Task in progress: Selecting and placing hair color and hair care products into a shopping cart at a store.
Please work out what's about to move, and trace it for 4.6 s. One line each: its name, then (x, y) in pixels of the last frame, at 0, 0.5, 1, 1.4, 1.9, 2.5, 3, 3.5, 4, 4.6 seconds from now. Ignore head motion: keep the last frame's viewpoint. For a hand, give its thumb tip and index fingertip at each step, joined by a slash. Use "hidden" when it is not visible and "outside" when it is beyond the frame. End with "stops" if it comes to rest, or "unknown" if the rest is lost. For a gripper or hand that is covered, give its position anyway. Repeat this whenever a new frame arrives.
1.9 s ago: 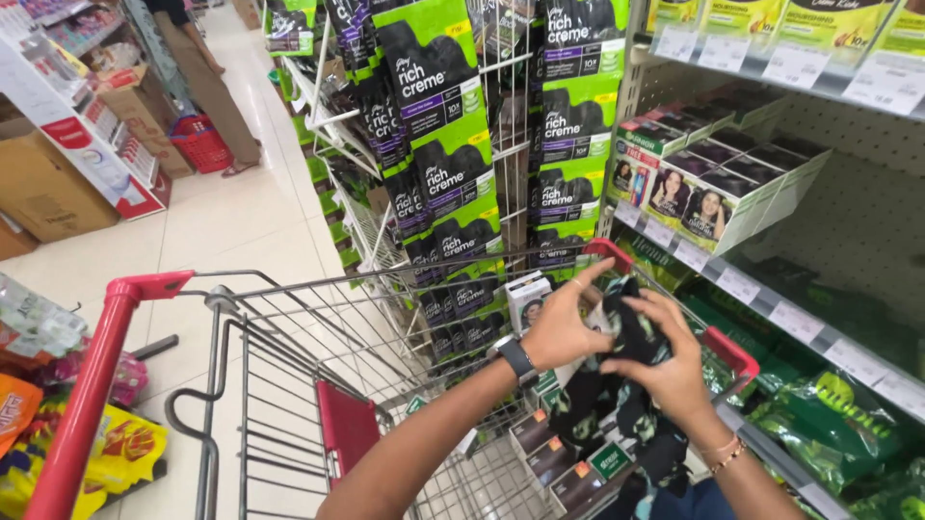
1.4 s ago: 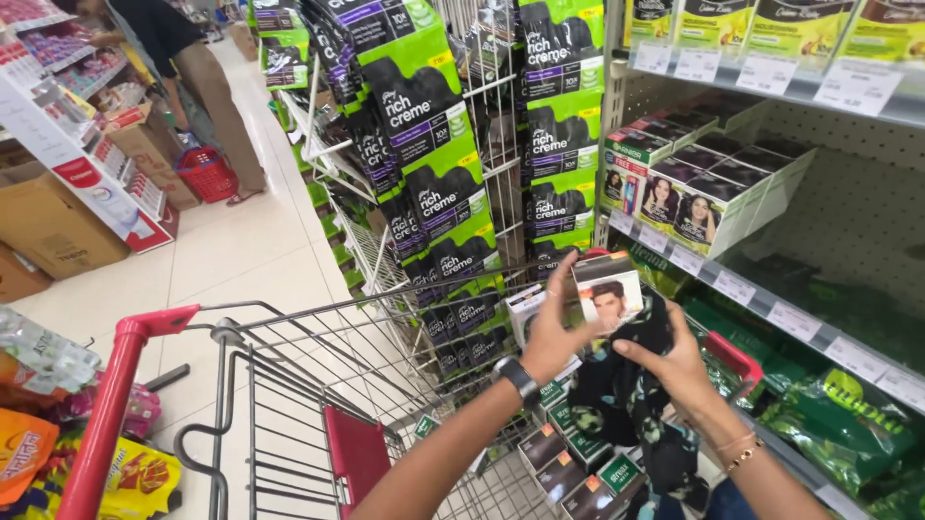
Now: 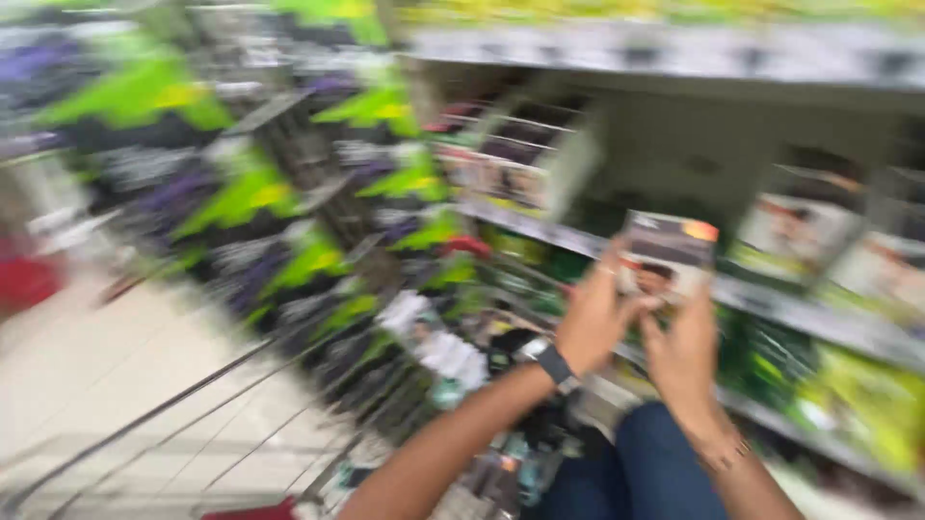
black floral cloth: (532, 397) (532, 397) (532, 397) (532, 397) (532, 397) (532, 397) (541, 386) (536, 386) (501, 387) (486, 379)
men's hair color box: (666, 260) (793, 243) (803, 226) (801, 220) (806, 214) (787, 210) hidden hidden hidden hidden
left hand: (652, 294)/(623, 225) (763, 284)/(750, 217) (764, 268)/(753, 215) (766, 261)/(749, 204) (761, 261)/(756, 208) (601, 307)/(606, 273) (469, 450)/(435, 404) (453, 445)/(435, 413) (461, 439)/(444, 415) (464, 440)/(455, 418)
right hand: (641, 307)/(669, 265) (761, 294)/(842, 240) (768, 278)/(856, 232) (766, 274)/(860, 229) (771, 289)/(780, 251) (613, 299)/(617, 267) (490, 394)/(486, 371) (487, 360)/(487, 359) (432, 356)/(437, 351) (486, 433)/(433, 395)

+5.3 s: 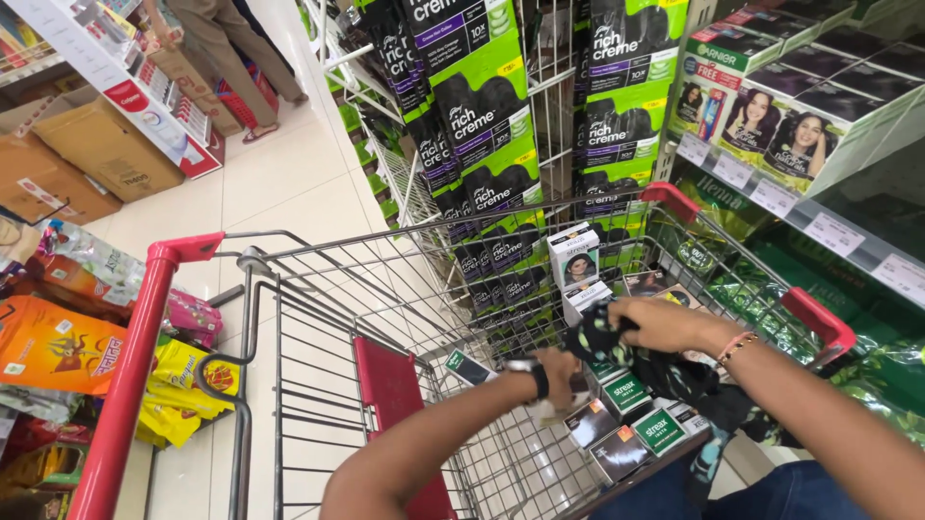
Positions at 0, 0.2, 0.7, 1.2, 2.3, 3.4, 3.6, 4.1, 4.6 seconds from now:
black floral cloth: (658, 361) (645, 327) (679, 278) (696, 304) (701, 339) outside stops
men's hair color box: (561, 393) (556, 364) (621, 286) (632, 275) (649, 239) (771, 257) outside outside outside
left hand: (561, 405)/(566, 376) (574, 357)/(564, 329) (646, 300)/(603, 251) (640, 295)/(611, 200) (646, 282)/(619, 241) (756, 304)/(742, 268) (924, 334)/(887, 317) outside outside
right hand: (625, 345)/(616, 329) (625, 300)/(621, 284) (632, 287)/(669, 267) (622, 291)/(635, 257) (709, 234)/(668, 242) (810, 311)/(857, 240) outside outside outside

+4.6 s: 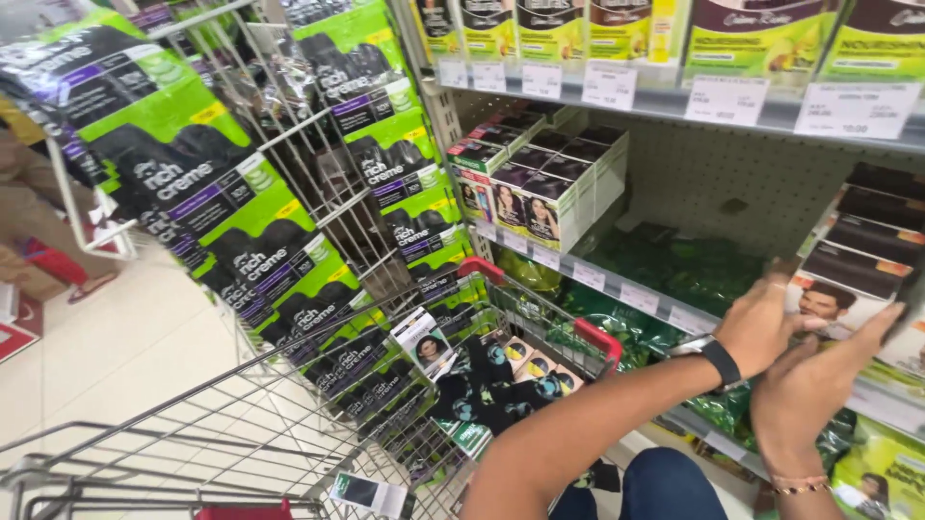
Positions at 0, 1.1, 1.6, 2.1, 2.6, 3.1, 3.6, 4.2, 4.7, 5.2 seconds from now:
black floral cloth: (494, 390) (501, 419) (508, 416) (503, 421) (498, 411) (491, 417) (490, 405) (476, 399) (442, 353) (441, 365)
men's hair color box: (470, 500) (470, 500) (477, 497) (477, 502) (475, 497) (480, 494) (474, 479) (447, 422) (426, 379) (430, 379)
left hand: (816, 315)/(792, 277) (463, 445)/(445, 410) (501, 507)/(464, 472) (484, 496)/(467, 462) (478, 499)/(461, 457) (506, 519)/(479, 461) (480, 497)/(461, 451) (455, 385)/(428, 356) (464, 379)/(411, 313) (470, 370)/(431, 324)
right hand: (809, 337)/(892, 314) (474, 430)/(469, 393) (504, 437)/(474, 403) (474, 402)/(478, 383) (470, 399)/(477, 379) (449, 394)/(470, 377) (449, 350)/(474, 347) (451, 355)/(451, 351) (449, 424)/(434, 380) (462, 381)/(442, 344)

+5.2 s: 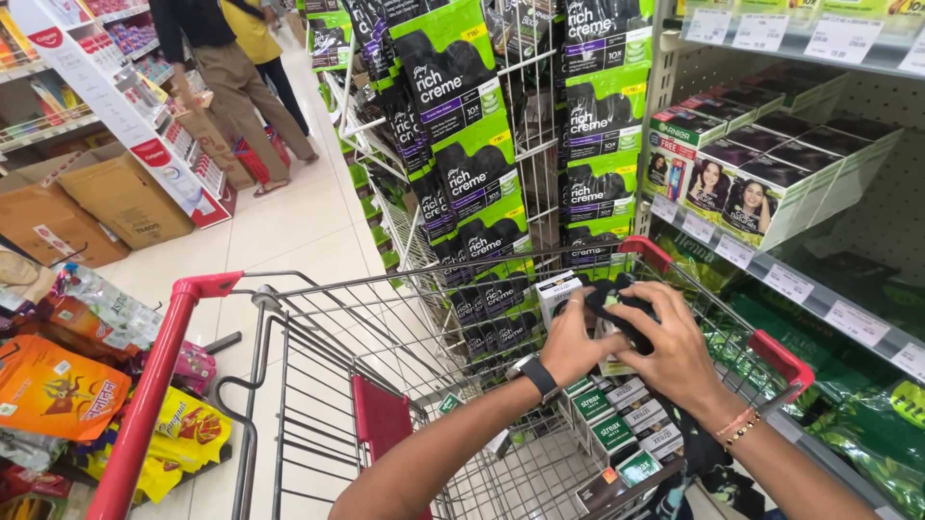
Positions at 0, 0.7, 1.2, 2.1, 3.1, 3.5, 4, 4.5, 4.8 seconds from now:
black floral cloth: (629, 321) (668, 325) (687, 346) (687, 411) (666, 379) stops
men's hair color box: (604, 332) (610, 303) (627, 302) (626, 297) (677, 300) outside outside outside outside
left hand: (625, 341)/(592, 286) (615, 306)/(592, 264) (628, 327)/(611, 296) (640, 338)/(620, 297) (658, 345)/(642, 287) (894, 394)/(910, 324) outside outside outside
right hand: (621, 347)/(617, 305) (634, 319)/(655, 292) (641, 318)/(642, 299) (677, 296)/(658, 310) (713, 332)/(701, 290) outside outside outside outside

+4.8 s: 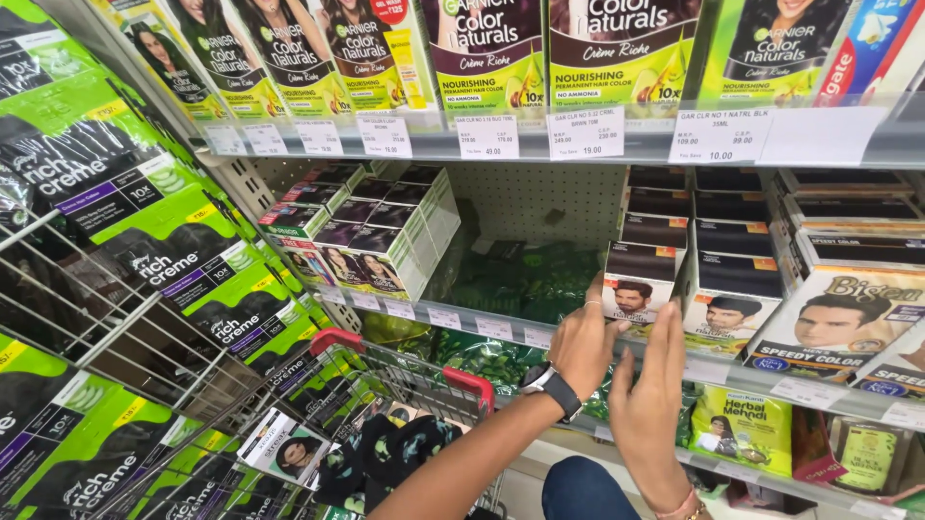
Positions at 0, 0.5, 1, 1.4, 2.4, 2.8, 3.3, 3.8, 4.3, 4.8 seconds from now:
black floral cloth: (393, 455) (393, 455) (393, 455) (393, 455) (419, 471) (419, 485) (385, 504) (408, 467) (346, 508) (393, 452)
men's hair color box: outside outside outside outside outside outside outside (346, 484) outside (291, 473)
left hand: (620, 322)/(600, 267) (631, 325)/(608, 266) (599, 334)/(573, 292) (381, 510)/(367, 486) outside outside (328, 481)/(296, 447) (351, 468)/(313, 415) (331, 479)/(259, 424) (329, 472)/(262, 415)
right hand: (627, 352)/(669, 305) (628, 361)/(645, 310) (599, 363)/(622, 311) (389, 513)/(367, 454) (460, 501)/(425, 471) (374, 462)/(358, 457) outside/(307, 435) (365, 415)/(369, 395) (316, 518)/(300, 495) (393, 394)/(389, 400)

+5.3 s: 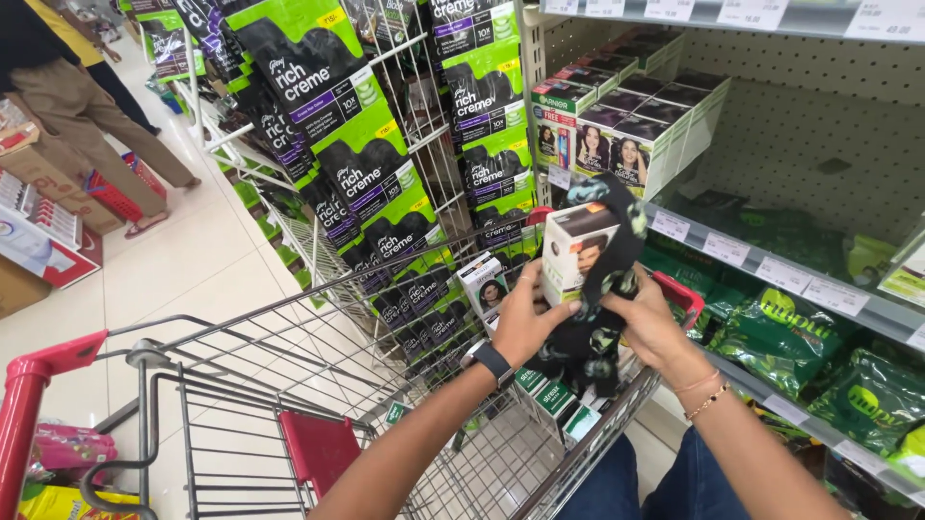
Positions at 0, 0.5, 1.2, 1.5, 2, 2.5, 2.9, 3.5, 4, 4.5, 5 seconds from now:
black floral cloth: (604, 282) (598, 298) (572, 322) (572, 322) (572, 322) (572, 322) (572, 322) (572, 322) (572, 322) (572, 322) (560, 313)
men's hair color box: (577, 254) (557, 259) (654, 266) (865, 274) outside outside outside outside outside hidden hidden
left hand: (578, 309)/(546, 259) (545, 301)/(522, 265) (627, 314)/(606, 257) (807, 319)/(801, 237) (919, 312)/outside (912, 303)/(916, 242) (912, 300)/(905, 244) (923, 302)/(908, 249) (908, 306)/(885, 250) (598, 344)/(593, 308) (550, 415)/(535, 375)
right hand: (597, 295)/(599, 262) (616, 294)/(625, 271) (658, 324)/(675, 271) (822, 331)/(879, 296) outside outside outside outside (905, 343)/outside (618, 332)/(614, 305) (570, 373)/(534, 351)

